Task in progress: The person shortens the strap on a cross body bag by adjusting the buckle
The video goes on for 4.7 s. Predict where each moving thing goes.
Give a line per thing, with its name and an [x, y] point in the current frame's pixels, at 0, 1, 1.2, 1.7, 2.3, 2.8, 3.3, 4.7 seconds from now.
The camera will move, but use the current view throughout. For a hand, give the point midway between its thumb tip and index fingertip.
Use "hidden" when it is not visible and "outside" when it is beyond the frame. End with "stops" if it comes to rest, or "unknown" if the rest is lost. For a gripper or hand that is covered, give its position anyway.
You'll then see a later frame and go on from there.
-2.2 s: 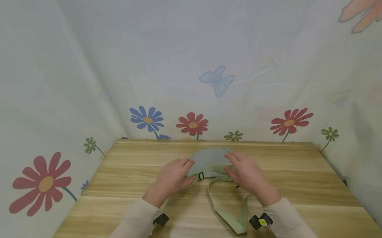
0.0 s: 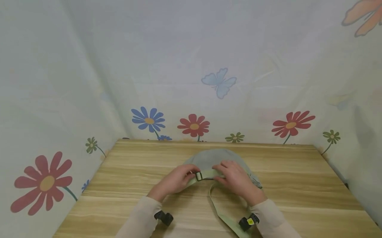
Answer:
grey cross body bag with green strap: [213, 164] [216, 162] [217, 163] [219, 163] [221, 161] [221, 162] stops

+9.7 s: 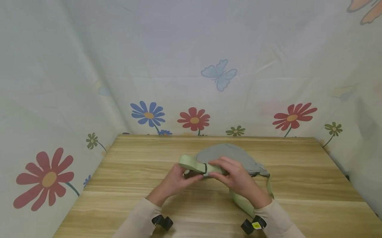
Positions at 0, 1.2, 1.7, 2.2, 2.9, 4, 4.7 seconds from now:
left hand: [199, 170] [191, 175] [184, 176] [176, 176] [173, 172] [160, 173] [158, 174]
right hand: [205, 169] [206, 172] [207, 171] [210, 170] [211, 169] [213, 167] [215, 167]

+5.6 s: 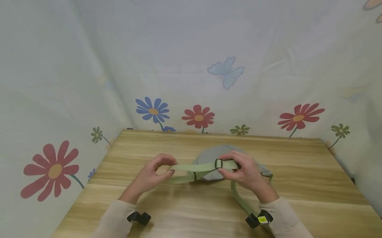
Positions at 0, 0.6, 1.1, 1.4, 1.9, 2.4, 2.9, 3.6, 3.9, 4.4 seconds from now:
left hand: [172, 165] [201, 169] [204, 168] [202, 167] [203, 166] [203, 162] [204, 164] [200, 164] stops

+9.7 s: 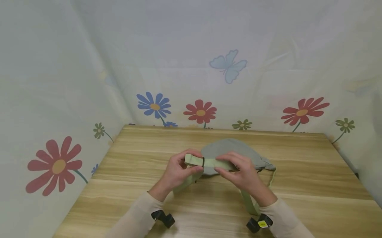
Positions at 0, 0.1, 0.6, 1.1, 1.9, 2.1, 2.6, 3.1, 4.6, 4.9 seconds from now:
left hand: [199, 161] [199, 161] [199, 161] [200, 161] [204, 164] [204, 165] [205, 169] [204, 168] [187, 162] [187, 161]

